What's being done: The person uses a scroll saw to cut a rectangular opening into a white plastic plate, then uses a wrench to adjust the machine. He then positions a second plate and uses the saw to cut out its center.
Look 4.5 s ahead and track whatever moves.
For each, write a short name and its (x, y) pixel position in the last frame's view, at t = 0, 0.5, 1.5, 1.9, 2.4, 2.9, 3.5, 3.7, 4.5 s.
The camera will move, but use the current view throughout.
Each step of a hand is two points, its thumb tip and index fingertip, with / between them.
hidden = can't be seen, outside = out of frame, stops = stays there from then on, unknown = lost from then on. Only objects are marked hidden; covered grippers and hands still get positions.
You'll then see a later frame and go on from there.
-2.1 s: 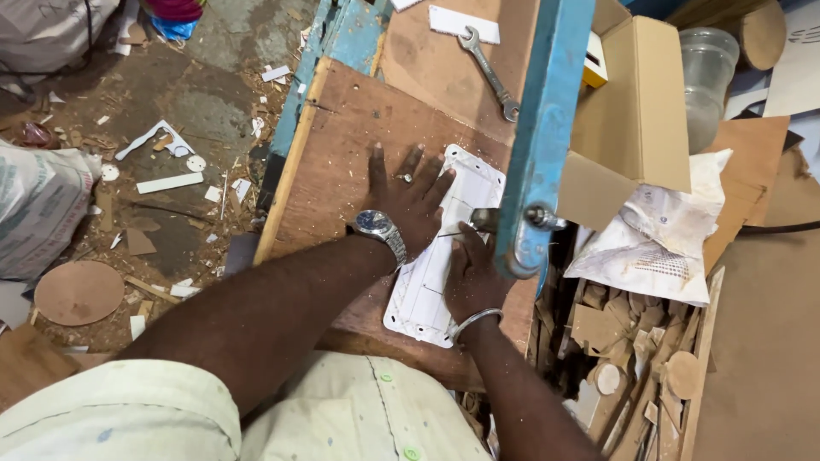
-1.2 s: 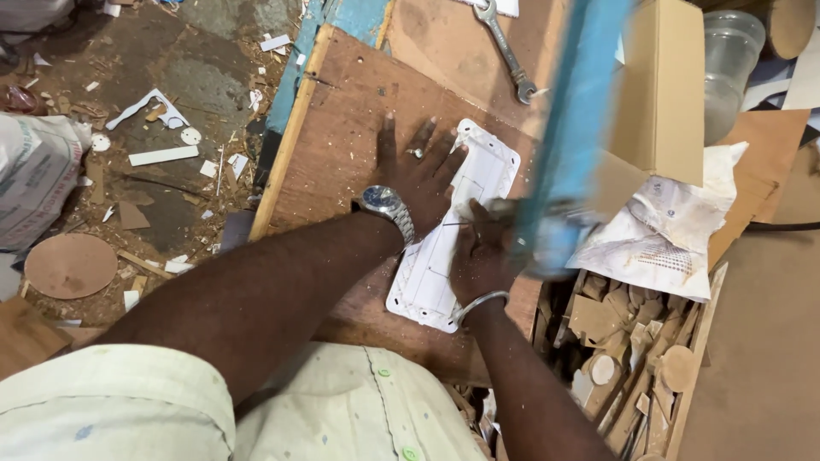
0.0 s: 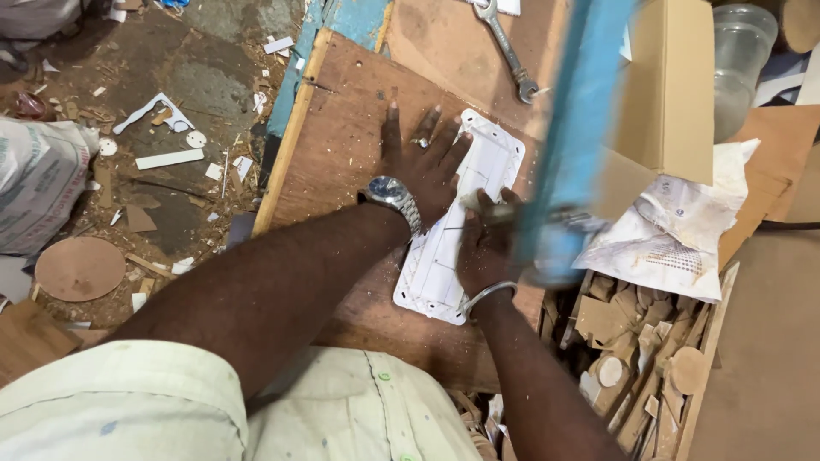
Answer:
white plastic plate with rounded corners: (459, 216) (461, 214) (464, 209) (464, 207) (465, 202) (465, 200) (462, 192) (469, 192) (460, 277)
right hand: (470, 215)/(501, 191) (472, 213)/(501, 189) (494, 206)/(509, 187) (492, 203)/(511, 184) (479, 206)/(506, 183) (510, 207)/(512, 182) (507, 199)/(503, 172) (499, 192)/(491, 169) (475, 311)/(485, 308)

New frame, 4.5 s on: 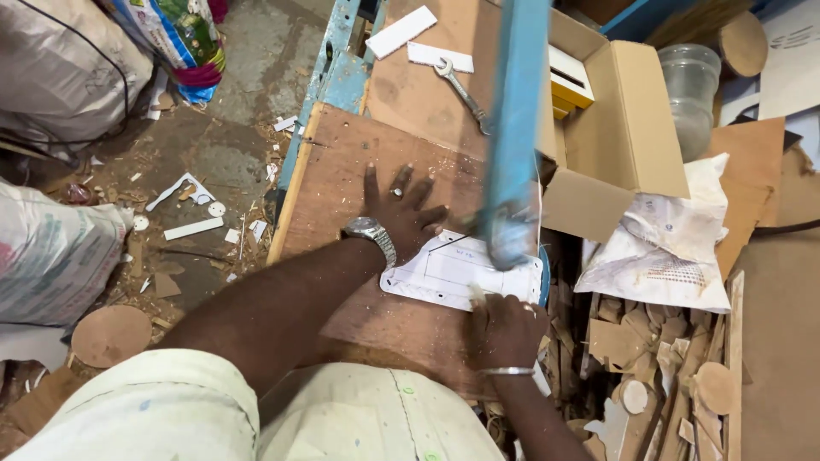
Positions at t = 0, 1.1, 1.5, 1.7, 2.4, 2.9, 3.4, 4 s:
right hand: (478, 300)/(488, 298) (458, 271)/(465, 258) (457, 271)/(463, 257) (456, 269)/(463, 255) (455, 268)/(461, 255) (465, 274)/(461, 261) (502, 289)/(509, 277) (524, 295)/(533, 292)

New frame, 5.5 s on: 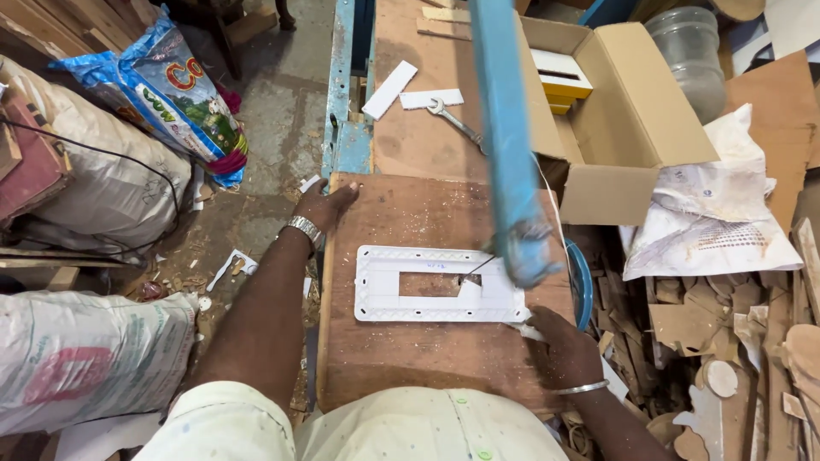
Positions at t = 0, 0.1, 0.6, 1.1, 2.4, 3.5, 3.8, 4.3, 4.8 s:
white plastic plate with rounded corners: (441, 284) (441, 284) (438, 283) (431, 287) (430, 271) stops
small white rectangular plastic offcut: (493, 307) (492, 308) (525, 324) hidden hidden hidden hidden hidden hidden
left hand: (354, 185)/(330, 177) (359, 188)/(328, 179) (411, 327)/(398, 251) (403, 326)/(392, 251) (396, 310)/(393, 237) stops
right hand: (528, 336)/(532, 311) (527, 337)/(532, 312) (548, 352)/(548, 331) (577, 340)/(583, 314) (498, 310)/(500, 276) (497, 309)/(500, 279) (497, 308)/(502, 276) (497, 305)/(504, 269) (496, 301)/(503, 266)

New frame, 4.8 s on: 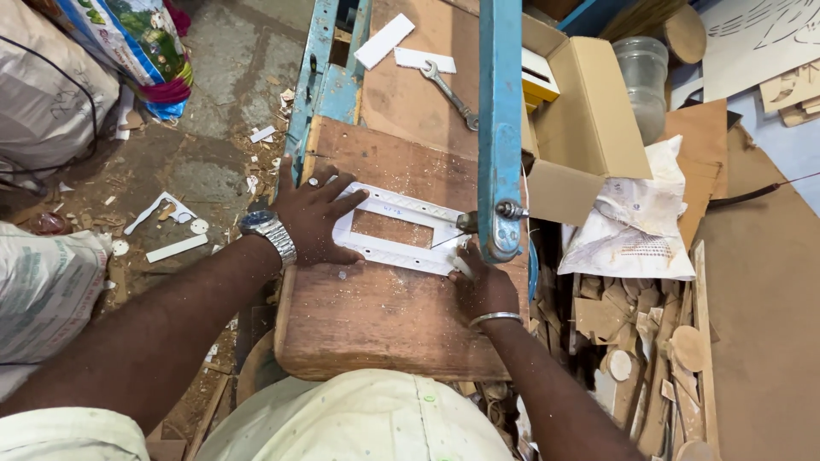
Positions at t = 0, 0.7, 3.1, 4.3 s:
white plastic plate with rounded corners: (396, 230) (396, 227) (442, 238) (442, 238)
steel open-ended wrench: (452, 96) (452, 96) (616, 264) hidden
left hand: (355, 264)/(361, 191) (357, 262)/(361, 188) (809, 428)/(773, 347) (546, 169)/(531, 150)
right hand: (453, 275)/(464, 242) (456, 271)/(468, 238) (616, 249)/(617, 239) (534, 240)/(532, 244)

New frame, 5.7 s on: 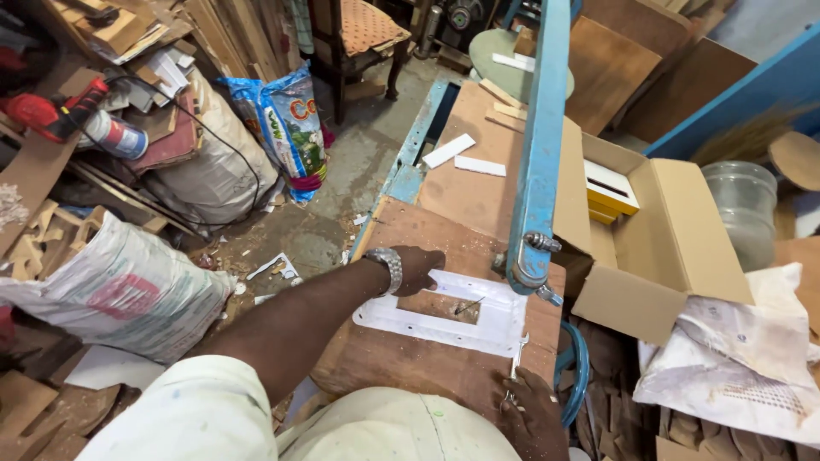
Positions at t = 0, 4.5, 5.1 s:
white plastic plate with black cross marks: hidden outside (407, 321)
steel open-ended wrench: (515, 369) (521, 403) (521, 403)
left hand: (430, 287)/(432, 268) outside/(177, 458) (436, 353)/(452, 340)
right hand: (507, 399)/(508, 379) (556, 202)/(551, 196) (496, 359)/(497, 330)

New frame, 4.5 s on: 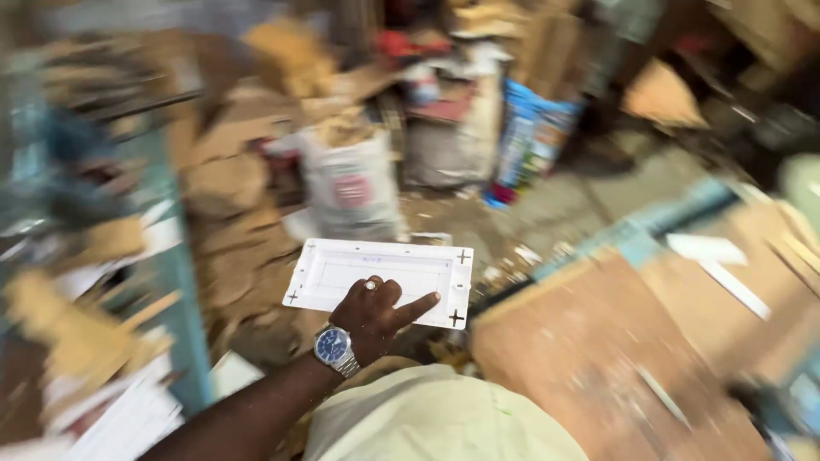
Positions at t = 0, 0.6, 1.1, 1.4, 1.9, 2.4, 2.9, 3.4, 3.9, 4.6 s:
white plastic plate with black cross marks: (379, 280) (656, 348) (630, 352) (632, 353) (629, 358) (629, 359) (627, 357) (628, 359) (607, 365) (596, 378)
left hand: (399, 311)/(439, 292) (638, 387)/(665, 390) (639, 398)/(661, 395) (634, 396)/(658, 393) (633, 407)/(664, 400) (635, 400)/(660, 398) (633, 398)/(657, 397) (635, 397)/(658, 397) (606, 398)/(624, 395) outside
right hand: (818, 373)/(814, 363) (656, 448)/(674, 426) (638, 405)/(635, 396) (650, 403)/(652, 394) (649, 402)/(645, 396) (647, 402)/(647, 392) (646, 402)/(646, 392) (648, 400)/(647, 390) (645, 421)/(642, 412) (735, 446)/(769, 438)

